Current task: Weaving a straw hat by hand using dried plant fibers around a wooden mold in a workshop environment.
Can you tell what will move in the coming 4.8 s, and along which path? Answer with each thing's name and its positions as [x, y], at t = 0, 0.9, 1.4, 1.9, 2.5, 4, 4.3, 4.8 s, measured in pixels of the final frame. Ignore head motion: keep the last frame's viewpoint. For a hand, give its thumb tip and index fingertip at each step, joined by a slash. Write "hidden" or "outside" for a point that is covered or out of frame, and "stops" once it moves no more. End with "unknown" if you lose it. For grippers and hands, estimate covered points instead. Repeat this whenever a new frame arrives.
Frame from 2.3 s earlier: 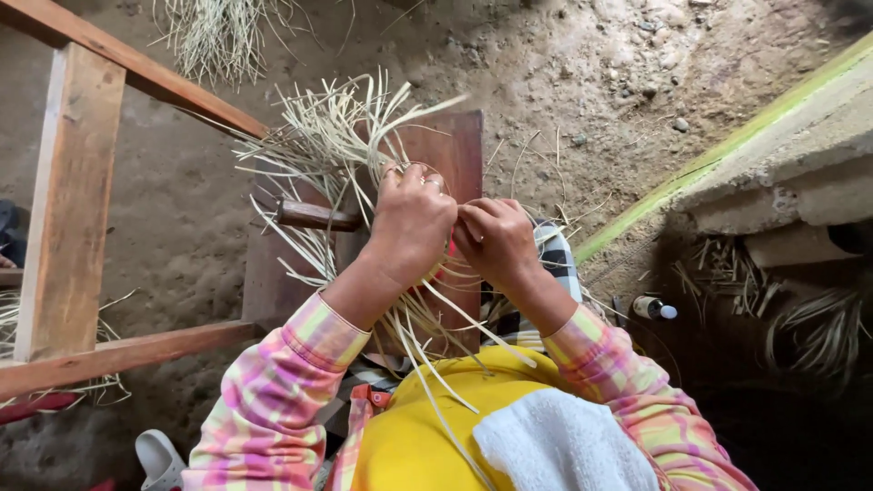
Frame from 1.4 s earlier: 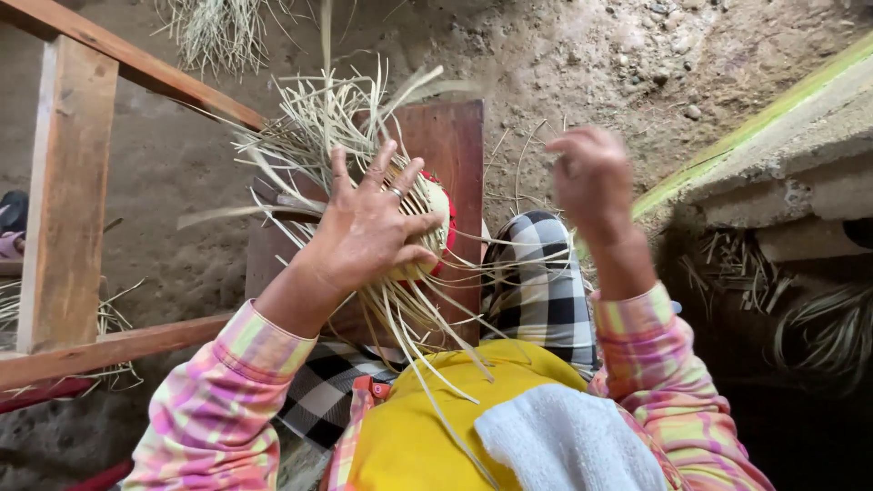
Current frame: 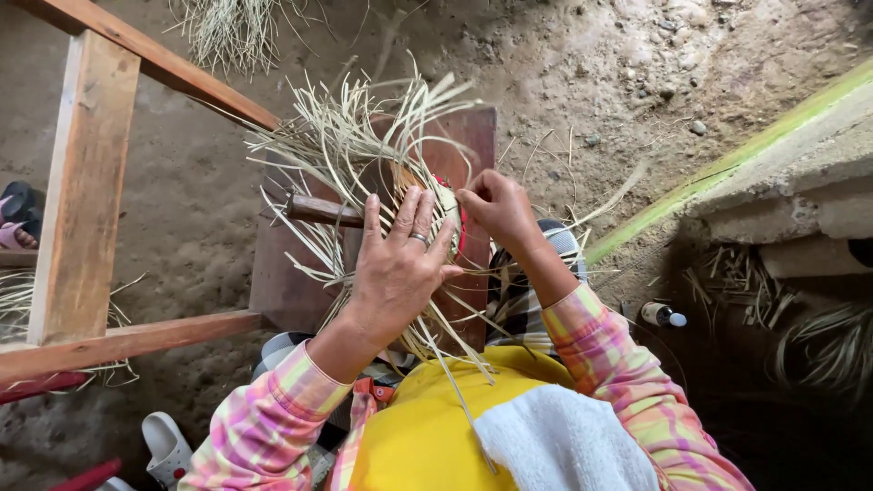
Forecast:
partly woven straw hat on wooden mold: [420, 218] [415, 213] [419, 212] [421, 219] [421, 210] [391, 229] stops
left hand: [465, 266]/[449, 220] [453, 266]/[449, 231] [453, 266]/[447, 228] [460, 275]/[480, 278] [435, 216]/[441, 215] [405, 243]/[412, 241] [348, 208]/[354, 204] [349, 238]/[338, 230]
right hand: [461, 195]/[468, 195] [425, 173]/[437, 176] [418, 178]/[428, 179] [352, 279]/[349, 276] [445, 218]/[443, 211] [427, 233]/[429, 230] [428, 229]/[433, 229] [408, 244]/[413, 237]

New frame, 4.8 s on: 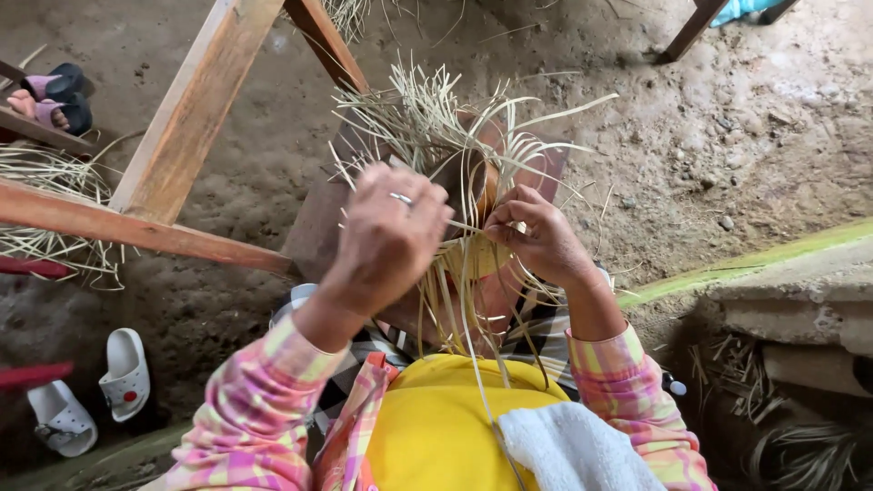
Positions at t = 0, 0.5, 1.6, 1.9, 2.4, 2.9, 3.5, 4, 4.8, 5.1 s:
partly woven straw hat on wooden mold: [468, 218] [460, 223] [484, 219] [490, 217] [492, 217] [470, 220] [462, 214] [479, 211] [485, 216] [476, 211]
left hand: [449, 206]/[442, 196] [403, 231]/[417, 229] [480, 232]/[447, 231] [480, 215]/[453, 227] [472, 228]/[451, 234] [465, 231]/[464, 226] [460, 236]/[452, 238] [461, 237]/[453, 234] [464, 241]/[452, 235] [467, 238]/[461, 237]
right hand: [483, 232]/[488, 227] [483, 234]/[485, 226] [524, 203]/[524, 192] [525, 226]/[524, 217] [530, 228]/[527, 217] [474, 229]/[471, 212] [452, 210]/[459, 205] [457, 286]/[466, 287] [480, 264]/[474, 258] [477, 205]/[474, 209]

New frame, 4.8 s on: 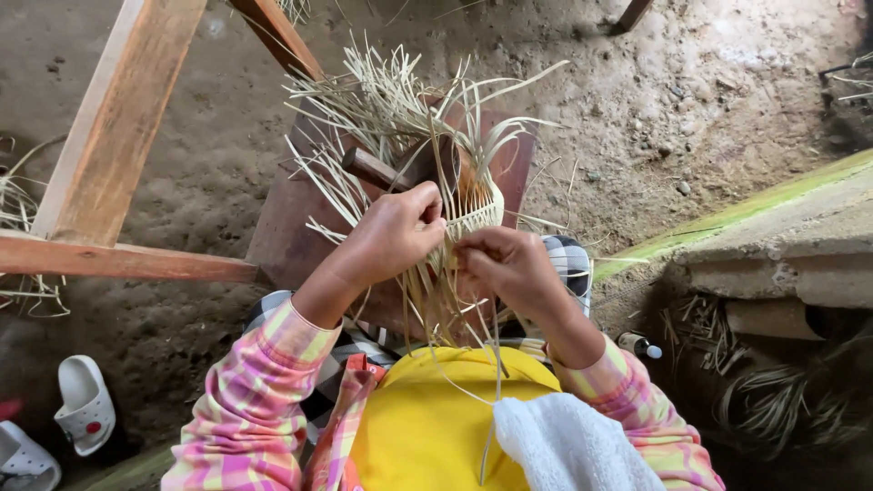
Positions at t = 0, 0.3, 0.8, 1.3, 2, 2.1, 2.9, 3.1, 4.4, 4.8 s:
left hand: [444, 232]/[430, 227] [447, 229]/[441, 229] [457, 223]/[459, 199] [448, 225]/[443, 223] [448, 223]/[439, 224] [449, 225]/[440, 223] [458, 223]/[437, 219] [449, 226]/[459, 166] [453, 219]/[461, 155] [464, 230]/[466, 175]
right hand: [463, 254]/[456, 249] [455, 194]/[451, 198] [452, 203]/[449, 180] [477, 244]/[475, 243] [503, 266]/[489, 262] [490, 269]/[485, 268] [497, 188]/[508, 167] [471, 206]/[469, 197] [463, 254]/[468, 251] [493, 172]/[489, 171]

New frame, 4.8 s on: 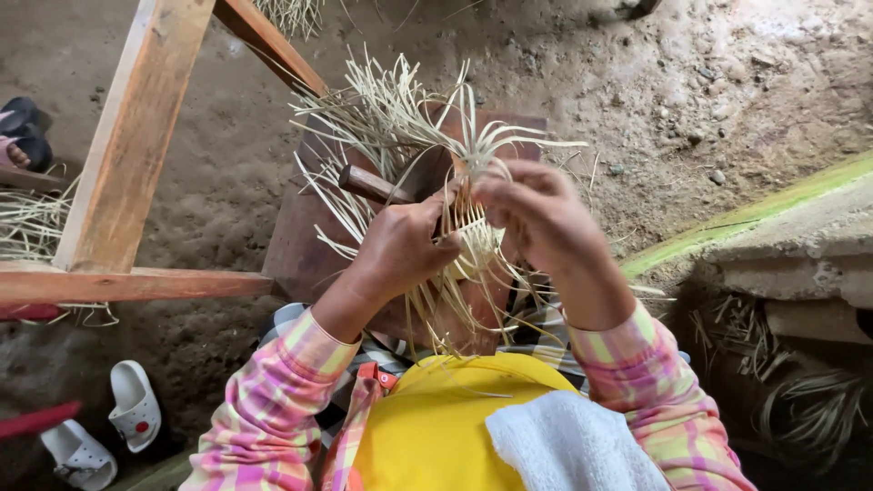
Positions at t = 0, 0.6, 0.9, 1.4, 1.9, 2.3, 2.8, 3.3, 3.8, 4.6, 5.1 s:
left hand: [460, 242]/[460, 187] [454, 234]/[461, 168] [451, 230]/[462, 167] [453, 230]/[465, 168] [463, 234]/[456, 185] [465, 230]/[460, 184] [458, 234]/[452, 163] [464, 224]/[452, 164] [461, 231]/[468, 150] [461, 221]/[510, 158] [471, 231]/[493, 124]
right hand: [483, 185]/[480, 183] [483, 207]/[497, 209] [493, 280]/[511, 273] [473, 237]/[473, 238] [468, 208]/[468, 201] [463, 185]/[463, 185] [489, 214]/[493, 205] [483, 274]/[474, 268] [474, 246]/[472, 242] [465, 216]/[468, 207] [468, 213]/[473, 209]

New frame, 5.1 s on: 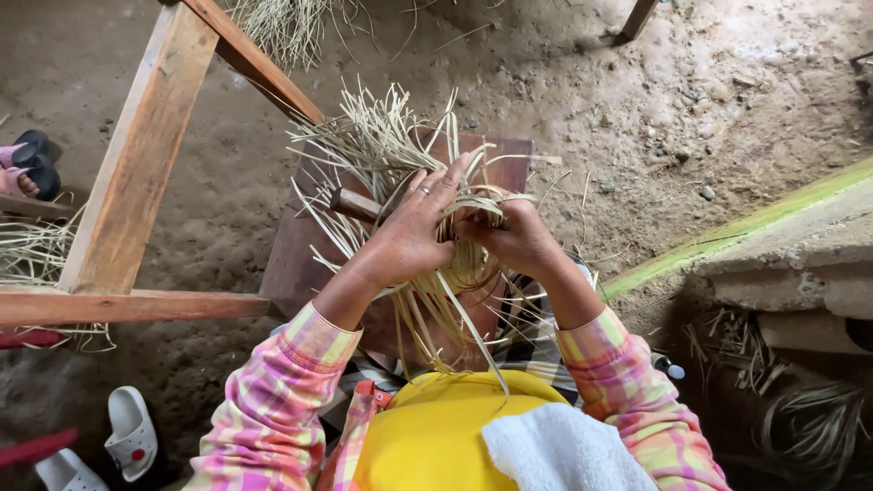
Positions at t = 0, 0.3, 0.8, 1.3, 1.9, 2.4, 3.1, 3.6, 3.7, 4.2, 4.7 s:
left hand: [457, 247]/[474, 146] [452, 248]/[470, 166] [455, 237]/[473, 172] [454, 243]/[465, 160] [452, 245]/[465, 168] [457, 242]/[468, 172] [445, 254]/[464, 180] [452, 244]/[494, 182] [448, 246]/[479, 158] [459, 238]/[459, 149] [457, 242]/[464, 155]
right hand: [455, 230]/[460, 226] [479, 260]/[476, 256] [467, 257]/[468, 251] [463, 271]/[469, 274] [468, 255]/[464, 247] [469, 246]/[463, 231] [473, 226]/[462, 211] [457, 232]/[463, 216] [457, 233]/[461, 214] [484, 258]/[476, 241] [477, 253]/[478, 253]

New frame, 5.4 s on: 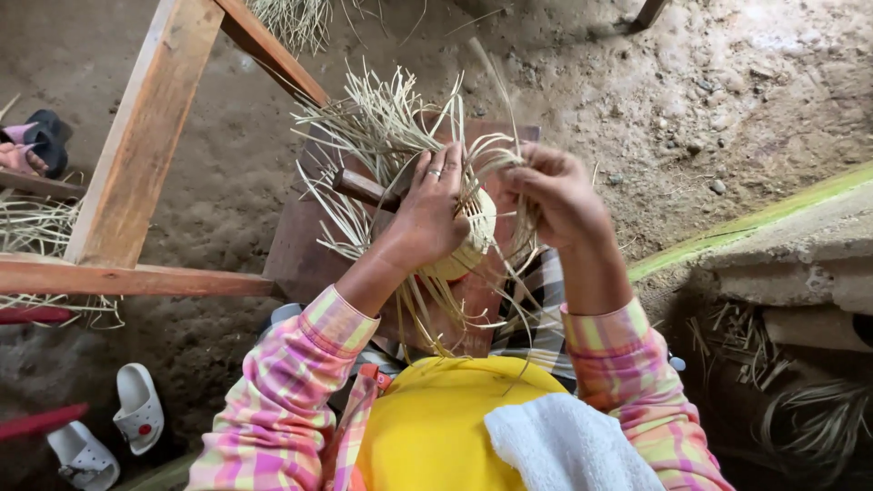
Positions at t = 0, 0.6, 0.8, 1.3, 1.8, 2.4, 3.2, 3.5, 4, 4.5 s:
left hand: [461, 224]/[456, 145] [461, 226]/[496, 169] [459, 224]/[474, 129] [461, 218]/[470, 130] [462, 216]/[475, 138] [474, 220]/[456, 153] [473, 215]/[479, 128] [469, 217]/[473, 130] [474, 212]/[472, 134] [471, 217]/[467, 146]
right hand: [495, 179]/[502, 173] [455, 211]/[464, 202] [461, 211]/[466, 197] [499, 227]/[500, 213] [479, 241]/[476, 251] [477, 200]/[484, 174] [476, 248]/[480, 241] [466, 244]/[478, 249] [478, 226]/[479, 222] [494, 195]/[497, 197]

